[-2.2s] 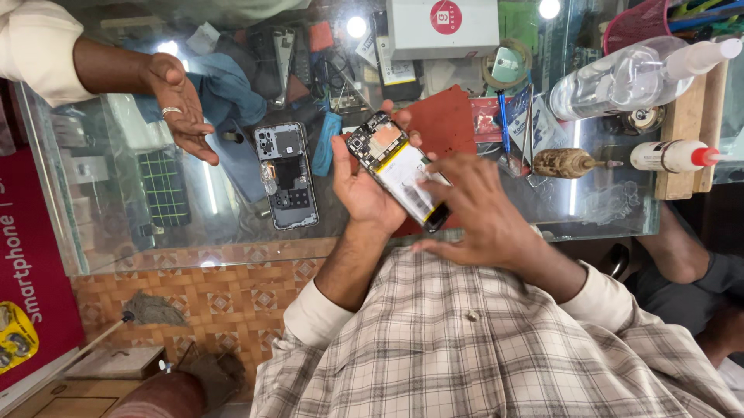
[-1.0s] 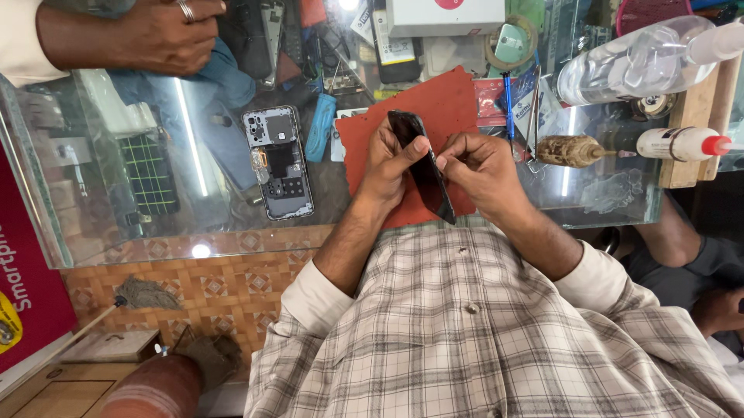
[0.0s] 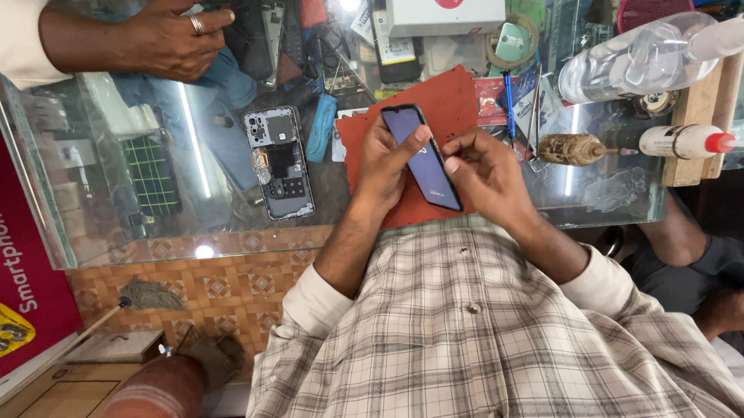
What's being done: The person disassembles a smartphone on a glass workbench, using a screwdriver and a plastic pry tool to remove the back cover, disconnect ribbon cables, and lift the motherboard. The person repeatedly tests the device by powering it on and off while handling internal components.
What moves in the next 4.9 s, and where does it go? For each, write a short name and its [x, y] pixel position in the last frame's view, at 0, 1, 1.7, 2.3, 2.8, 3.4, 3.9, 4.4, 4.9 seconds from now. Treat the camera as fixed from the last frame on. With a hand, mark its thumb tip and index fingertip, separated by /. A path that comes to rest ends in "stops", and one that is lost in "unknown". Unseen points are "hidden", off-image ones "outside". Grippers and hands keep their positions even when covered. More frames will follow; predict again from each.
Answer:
opened OPPO smartphone: [422, 158] [440, 172] [439, 176] [434, 166] [441, 153] [414, 160] [430, 171] [431, 173] [435, 181]
left hand: [423, 131]/[413, 118] [406, 153]/[413, 119] [428, 158]/[426, 127] [412, 120]/[421, 105] [392, 118]/[413, 96] [433, 181]/[439, 99] [436, 194]/[450, 139] [439, 193]/[451, 137] [441, 198]/[460, 162]
right hand: [450, 165]/[449, 155] [463, 195]/[471, 177] [461, 203]/[466, 184] [462, 189]/[461, 171] [470, 175]/[470, 162] [453, 181]/[464, 163] [456, 156]/[477, 123] [455, 156]/[470, 138] [461, 167]/[461, 137]

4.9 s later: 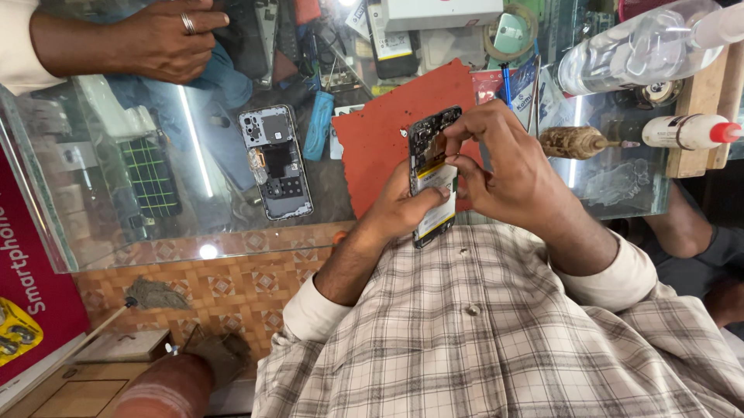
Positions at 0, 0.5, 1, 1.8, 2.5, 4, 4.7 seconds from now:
opened OPPO smartphone: [435, 175] [432, 169] [437, 171] [441, 181] [438, 192] [405, 179] [424, 197]
metal tweezers: [535, 102] [535, 102] [535, 102] [535, 102] [535, 102] [535, 102] [552, 125]
left hand: [441, 193]/[460, 155] [437, 192]/[453, 137] [443, 192]/[461, 150] [442, 204]/[463, 147] [443, 213]/[495, 139] [348, 156]/[429, 138] [364, 165]/[458, 156]
right hand: [461, 161]/[459, 130] [446, 166]/[455, 145] [451, 161]/[461, 128] [459, 189]/[447, 184] [541, 134]/[548, 128] [513, 130]/[541, 97] [531, 123]/[545, 122]

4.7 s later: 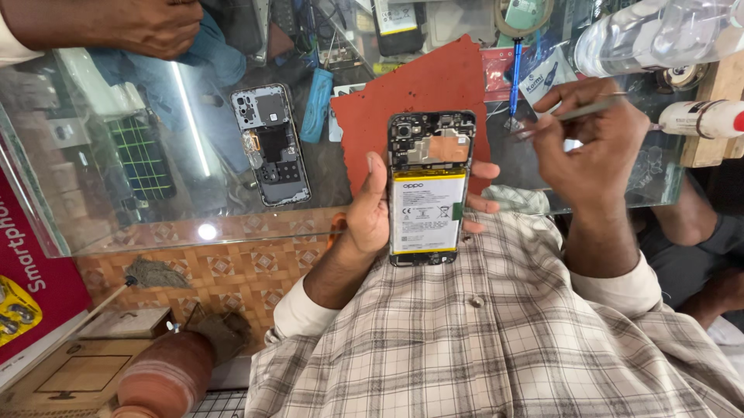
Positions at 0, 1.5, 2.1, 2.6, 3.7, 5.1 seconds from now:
opened OPPO smartphone: [428, 188] [410, 161] [429, 130] [424, 122] stops
blue screwdriver: [515, 79] [515, 79] [515, 79] [518, 78] [481, 112] [492, 113]
left hand: [365, 154]/[466, 144] [375, 129]/[404, 130] [436, 140]/[404, 86] [441, 153]/[420, 102] [441, 152]/[422, 126] [452, 137]/[449, 128]
right hand: [545, 109]/[559, 108] [495, 150]/[505, 131] [511, 102]/[529, 85] [511, 100]/[526, 84] [462, 138]/[493, 113] [485, 119]/[510, 103]

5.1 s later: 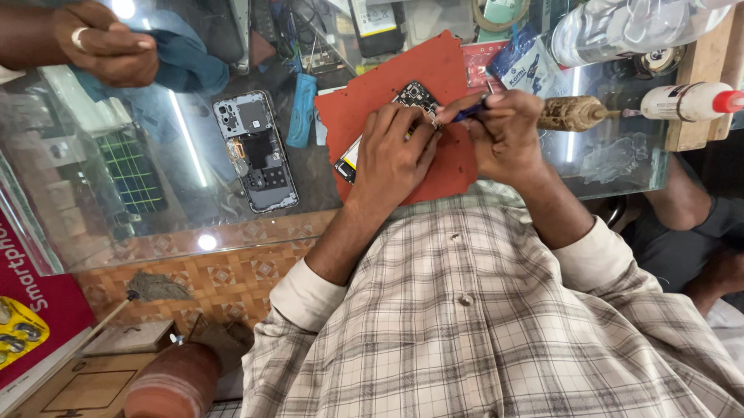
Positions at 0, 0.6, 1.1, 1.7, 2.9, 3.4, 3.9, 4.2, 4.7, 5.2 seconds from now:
opened OPPO smartphone: [384, 131] [384, 131] [384, 131] [384, 131] [432, 142] [466, 161] [473, 173] [469, 175] [460, 168] [430, 167]
blue screwdriver: [470, 111] [522, 94] [500, 102] [470, 113] [503, 89] stops
tiny metal bracket: hidden hidden [357, 147] hidden hidden [396, 109] stops
left hand: [436, 136]/[431, 127] [437, 120]/[433, 108] [377, 132]/[368, 123] [258, 166]/[244, 152] [445, 167]/[401, 119] [456, 178]/[442, 133] [463, 188]/[457, 134] [467, 178]/[455, 127] [441, 178]/[443, 139] [414, 159]/[420, 140]
right hand: [468, 116]/[489, 99] [504, 105]/[561, 76] [487, 116]/[541, 81] [471, 117]/[513, 89] [451, 150]/[454, 137] [470, 160]/[469, 143] [475, 167]/[481, 153] [470, 162]/[469, 138] [526, 147]/[530, 132] [500, 138]/[511, 116]

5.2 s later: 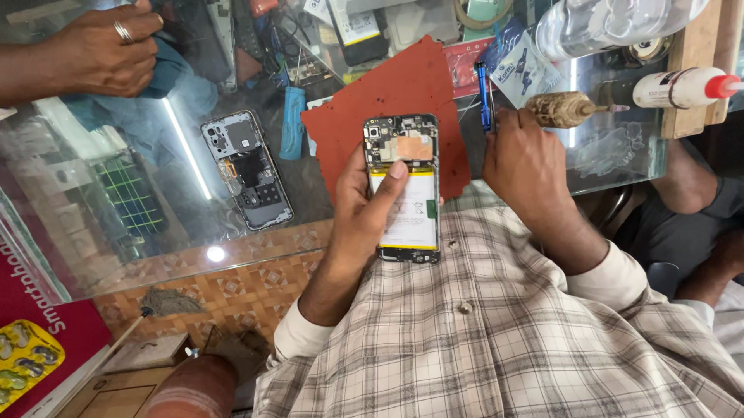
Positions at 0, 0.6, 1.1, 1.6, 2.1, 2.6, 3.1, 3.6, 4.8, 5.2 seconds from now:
opened OPPO smartphone: [403, 188] [425, 208] [447, 222] [445, 223] [442, 221] [449, 227] [451, 229] [461, 221] [488, 235] [487, 236]
metal tweezers: [493, 104] [557, 139] [618, 172] [606, 191] [566, 203] [598, 153] [597, 129] [567, 164] [550, 112] [554, 112]
left hand: [400, 168]/[407, 148] [425, 188]/[424, 152] [451, 212]/[439, 148] [450, 212]/[437, 151] [449, 209]/[429, 151] [454, 216]/[437, 147] [450, 213]/[437, 163] [455, 223]/[427, 145] [418, 267]/[477, 165] [422, 270]/[479, 166]
right hand: [492, 137]/[501, 114] [519, 153]/[532, 155] [577, 168]/[592, 151] [536, 182]/[563, 165] [530, 201]/[526, 181] [564, 162]/[574, 146] [600, 134]/[591, 122] [508, 180]/[521, 175] [525, 151]/[521, 149] [528, 155]/[523, 152]

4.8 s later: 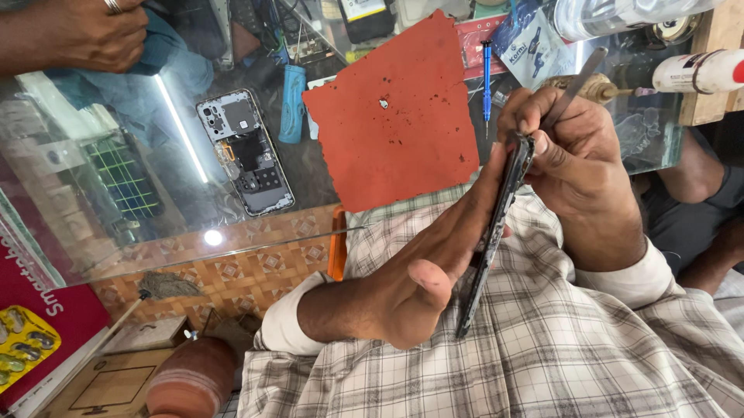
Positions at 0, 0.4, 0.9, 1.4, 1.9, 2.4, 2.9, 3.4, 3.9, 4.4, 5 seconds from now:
opened OPPO smartphone: [496, 232] [495, 234] [474, 210] [472, 206] [469, 201] [471, 200] [477, 208] [479, 208] [472, 217] stops
metal tweezers: [567, 99] [571, 99] [611, 112] [583, 116] [577, 121] [583, 123] [589, 153] [565, 220] [496, 207] [494, 199] [473, 168]
left hand: [422, 270]/[486, 156] [426, 274]/[489, 158] [411, 200]/[483, 149] [456, 185]/[485, 166] [459, 188]/[478, 168] [458, 195]/[445, 140] [458, 208]/[445, 161] [463, 207]/[446, 161] [465, 209]/[449, 153] [464, 207]/[447, 148] [463, 201]/[445, 143]
right hand: [538, 141]/[533, 138] [541, 146]/[535, 142] [543, 144]/[546, 155] [528, 134]/[533, 141] [523, 136]/[527, 145] [528, 150]/[533, 150] [522, 172]/[533, 166] [493, 174]/[522, 164] [474, 181]/[482, 167] [473, 173]/[481, 158] [481, 169]/[480, 148]

